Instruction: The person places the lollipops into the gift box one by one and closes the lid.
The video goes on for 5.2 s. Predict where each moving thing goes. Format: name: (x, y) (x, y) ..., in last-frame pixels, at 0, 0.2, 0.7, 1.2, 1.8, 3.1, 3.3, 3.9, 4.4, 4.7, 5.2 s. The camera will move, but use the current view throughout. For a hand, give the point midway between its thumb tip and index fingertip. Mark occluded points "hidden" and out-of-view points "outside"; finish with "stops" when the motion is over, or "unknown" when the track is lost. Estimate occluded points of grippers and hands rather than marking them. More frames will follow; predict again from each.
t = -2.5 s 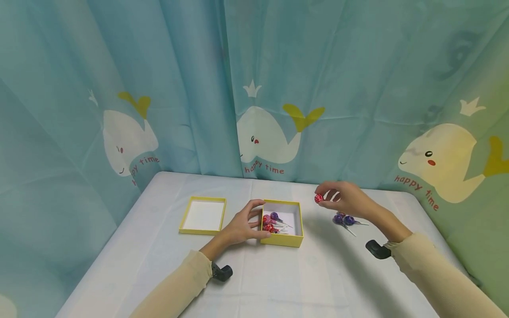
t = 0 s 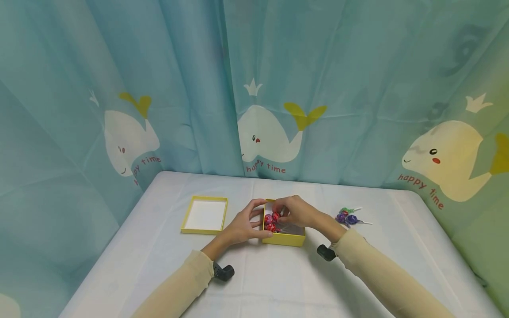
right hand: (275, 219) (275, 219) (276, 221) (275, 222) (277, 216) (335, 209) (344, 210) (352, 216) (352, 220) stops

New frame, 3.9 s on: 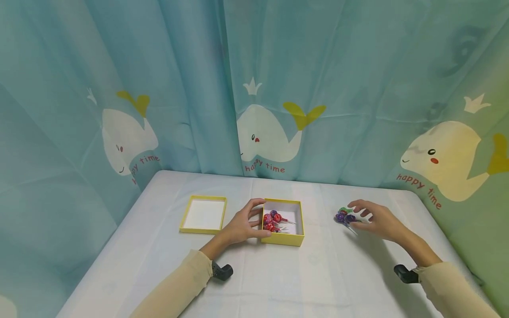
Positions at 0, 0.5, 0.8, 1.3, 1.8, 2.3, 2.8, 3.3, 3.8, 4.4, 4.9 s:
dark blue-purple lollipop: (350, 218) (350, 218) (351, 218) (351, 218) (351, 217) (350, 217) (352, 215) (349, 200) (343, 196) (322, 194) (296, 198)
right hand: (350, 216) (350, 220) (351, 221) (351, 221) (351, 221) (351, 221) (353, 217) (349, 204) (343, 199) (321, 197) (295, 201)

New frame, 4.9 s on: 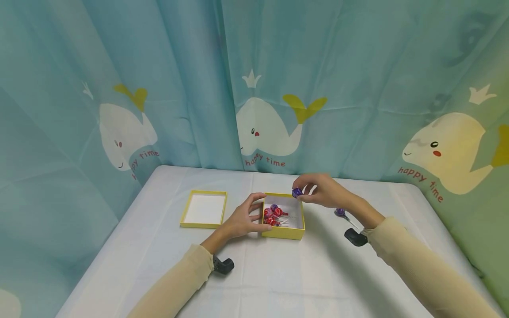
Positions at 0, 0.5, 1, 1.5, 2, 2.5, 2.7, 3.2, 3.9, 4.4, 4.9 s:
dark blue-purple lollipop: (297, 193) (282, 200) (278, 209) (277, 213) (278, 213) (278, 213) (278, 214) (278, 215) stops
right hand: (296, 196) (280, 203) (276, 213) (275, 217) (275, 217) (275, 217) (275, 217) (276, 217) (280, 207) (294, 204) (315, 203)

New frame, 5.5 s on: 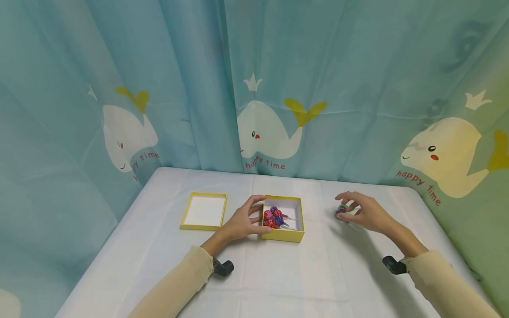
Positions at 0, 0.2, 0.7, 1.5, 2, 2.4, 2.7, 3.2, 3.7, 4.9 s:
purple lollipop: (339, 213) (339, 213) (339, 213) (340, 213) (341, 213) (341, 210) (338, 204) (332, 194) (326, 193) (283, 199)
right hand: (337, 209) (339, 212) (338, 216) (338, 217) (338, 217) (338, 213) (336, 208) (330, 198) (324, 197) (281, 202)

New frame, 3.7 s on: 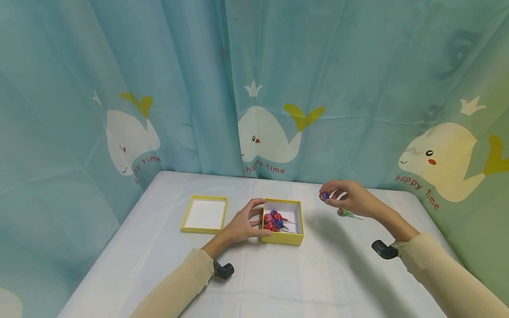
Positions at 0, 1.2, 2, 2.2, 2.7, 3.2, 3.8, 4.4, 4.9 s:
purple lollipop: (324, 195) (283, 201) (276, 214) stops
right hand: (323, 200) (281, 205) (273, 218) (273, 218) (274, 220) (274, 220) (276, 215) (298, 204) (331, 205)

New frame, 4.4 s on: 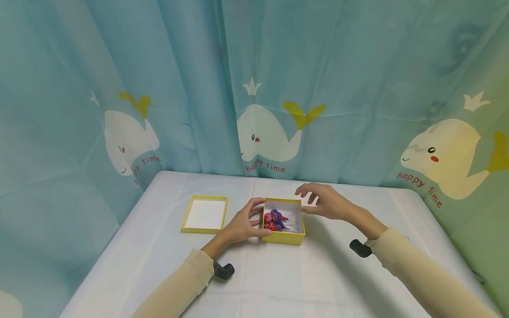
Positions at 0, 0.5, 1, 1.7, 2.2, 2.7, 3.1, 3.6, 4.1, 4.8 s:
green and red lollipop: (343, 210) (343, 210) (343, 210) (343, 210) (343, 210) (343, 209) (343, 209) (343, 207) (342, 198) (340, 191)
right hand: (298, 203) (332, 204) (347, 206) (341, 208) (341, 210) (340, 212) (340, 212) (340, 212) (341, 203) (339, 195)

